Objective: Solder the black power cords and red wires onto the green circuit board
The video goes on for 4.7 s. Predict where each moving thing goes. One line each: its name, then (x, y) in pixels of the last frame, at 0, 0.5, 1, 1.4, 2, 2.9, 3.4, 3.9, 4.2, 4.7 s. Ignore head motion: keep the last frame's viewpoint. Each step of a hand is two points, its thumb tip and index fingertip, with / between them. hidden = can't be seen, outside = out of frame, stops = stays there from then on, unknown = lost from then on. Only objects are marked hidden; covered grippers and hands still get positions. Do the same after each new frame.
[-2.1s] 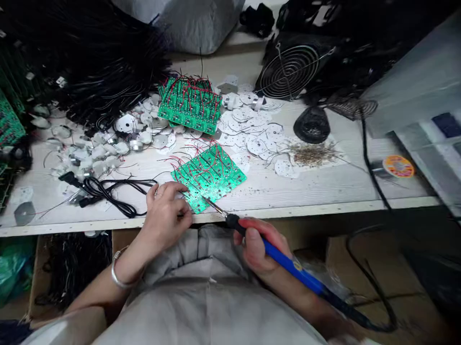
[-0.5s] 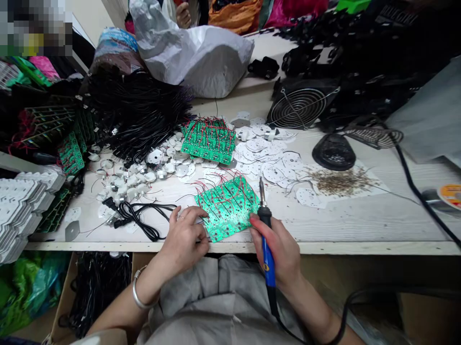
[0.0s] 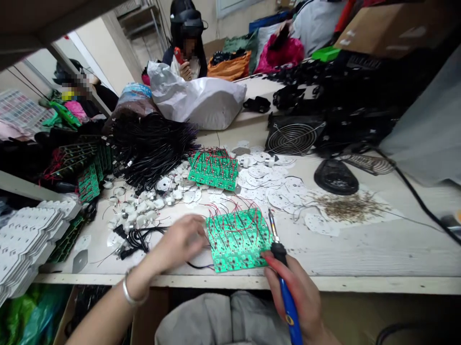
blue soldering iron: (287, 295) (289, 301) (295, 296) (296, 301) (292, 310) (263, 301) outside outside outside outside
black power cord: hidden (147, 161) (165, 234) (158, 234) (166, 238) (162, 242) (166, 238) stops
left hand: (202, 235)/(204, 235) (162, 151)/(154, 151) (180, 243)/(187, 232) (220, 215)/(220, 217) (229, 268)/(230, 272) (224, 275)/(227, 277) (230, 265)/(231, 272) (228, 266)/(227, 273) stops
right hand: (268, 271)/(266, 259) (269, 269)/(265, 260) (275, 270)/(272, 259) (274, 272)/(273, 261) (259, 280)/(257, 267) (235, 280)/(228, 275) outside/(287, 310) (281, 310)/(277, 308) (276, 309)/(272, 307) unknown

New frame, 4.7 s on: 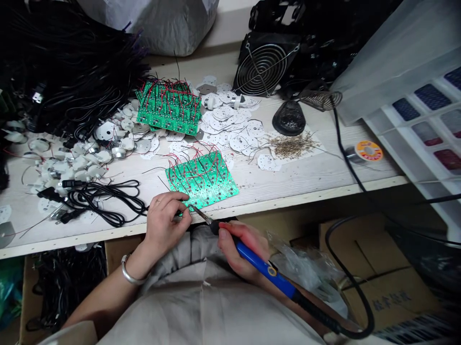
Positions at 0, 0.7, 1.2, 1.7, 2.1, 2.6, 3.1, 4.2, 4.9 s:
blue soldering iron: (258, 254) (263, 255) (264, 256) (264, 258) (257, 257) (257, 259) (263, 256) (255, 220) (254, 217)

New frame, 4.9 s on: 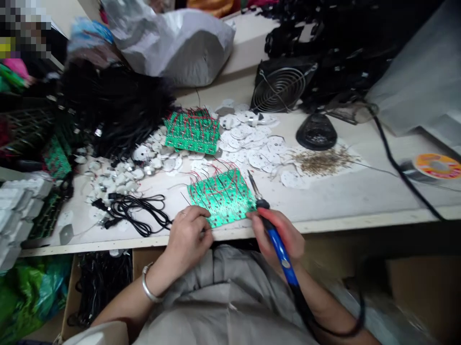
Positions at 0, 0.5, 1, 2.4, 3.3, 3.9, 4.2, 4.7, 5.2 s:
blue soldering iron: (277, 240) (276, 237) (277, 239) (261, 252) (314, 310) (294, 296) (300, 299) (296, 288) (291, 283)
black power cord: hidden hidden (111, 139) (170, 195) (172, 191) stops
left hand: (206, 226)/(210, 231) (146, 150)/(147, 152) (125, 144)/(127, 137) (224, 226)/(230, 230) (217, 221)/(217, 228) stops
right hand: (254, 218)/(255, 210) (253, 215)/(257, 208) (256, 216)/(260, 209) (232, 229)/(230, 228) (271, 271)/(265, 263) (260, 261)/(257, 257) (264, 260)/(261, 256) (259, 253)/(258, 250) (256, 251)/(255, 249)

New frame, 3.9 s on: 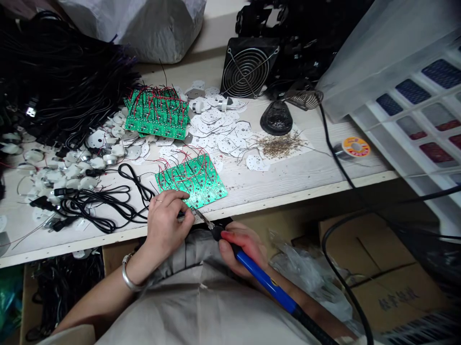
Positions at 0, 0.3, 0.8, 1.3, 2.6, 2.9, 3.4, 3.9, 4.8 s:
blue soldering iron: (251, 265) (255, 267) (253, 258) (249, 255) (250, 219) (249, 220) (248, 219) (246, 215) (247, 221)
left hand: (187, 207)/(187, 216) (186, 207)/(186, 215) (186, 206)/(186, 215) (186, 206)/(186, 215) (185, 206)/(186, 214) (185, 206)/(187, 214) (185, 206)/(187, 213) (112, 113)/(112, 115) (168, 191)/(169, 193)
right hand: (224, 240)/(221, 237) (227, 238)/(224, 235) (223, 233)/(222, 231) (221, 231)/(220, 230) (229, 198)/(234, 191) stops

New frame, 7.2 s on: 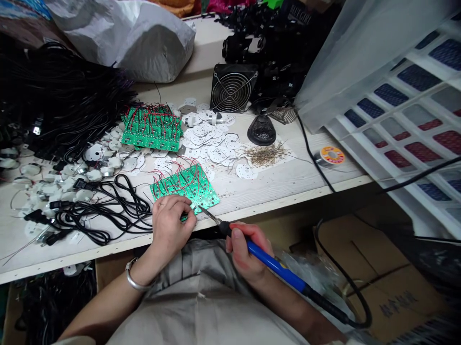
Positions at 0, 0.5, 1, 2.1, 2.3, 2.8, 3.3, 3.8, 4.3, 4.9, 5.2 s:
blue soldering iron: (261, 255) (263, 252) (265, 253) (263, 255) (259, 261) (272, 255) (265, 236) (263, 234) (264, 235) (254, 225) (255, 228)
left hand: (189, 210)/(191, 215) (189, 209)/(191, 215) (191, 210)/(192, 214) (194, 210)/(195, 213) (194, 210)/(195, 213) (194, 210)/(195, 214) (194, 210)/(195, 214) (194, 210)/(196, 214) (194, 209)/(196, 213) (101, 123)/(99, 125) (80, 121)/(79, 119)
right hand: (232, 230)/(231, 228) (235, 228)/(233, 226) (238, 230)/(235, 227) (231, 232)/(230, 231) (230, 235)/(228, 234) (244, 230)/(242, 227) (241, 212)/(243, 207) (241, 212)/(242, 206) (241, 212)/(241, 206) (237, 208)/(238, 202) (238, 209)/(238, 203)

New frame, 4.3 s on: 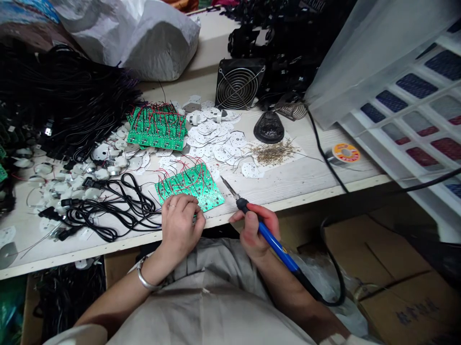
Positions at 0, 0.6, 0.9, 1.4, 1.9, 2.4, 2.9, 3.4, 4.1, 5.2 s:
blue soldering iron: (268, 235) (258, 225) (259, 227) (270, 226) (278, 237) (285, 259) (274, 253) (272, 255) (278, 255) (281, 258)
black power cord: hidden hidden (59, 116) (121, 183) (136, 187) stops
left hand: (197, 207)/(198, 211) (104, 122)/(102, 124) (84, 120)/(83, 118) (164, 200)/(170, 193) (208, 204)/(207, 205) (206, 199)/(205, 203) (206, 197)/(203, 204) (206, 197)/(203, 203) (206, 198)/(204, 203) (207, 201)/(206, 206)
right hand: (244, 211)/(245, 205) (240, 207)/(242, 201) (241, 208)/(241, 202) (250, 200)/(254, 194) (253, 213)/(255, 204) (252, 231)/(251, 225) (244, 227)/(240, 224) (245, 229)/(242, 225) stops

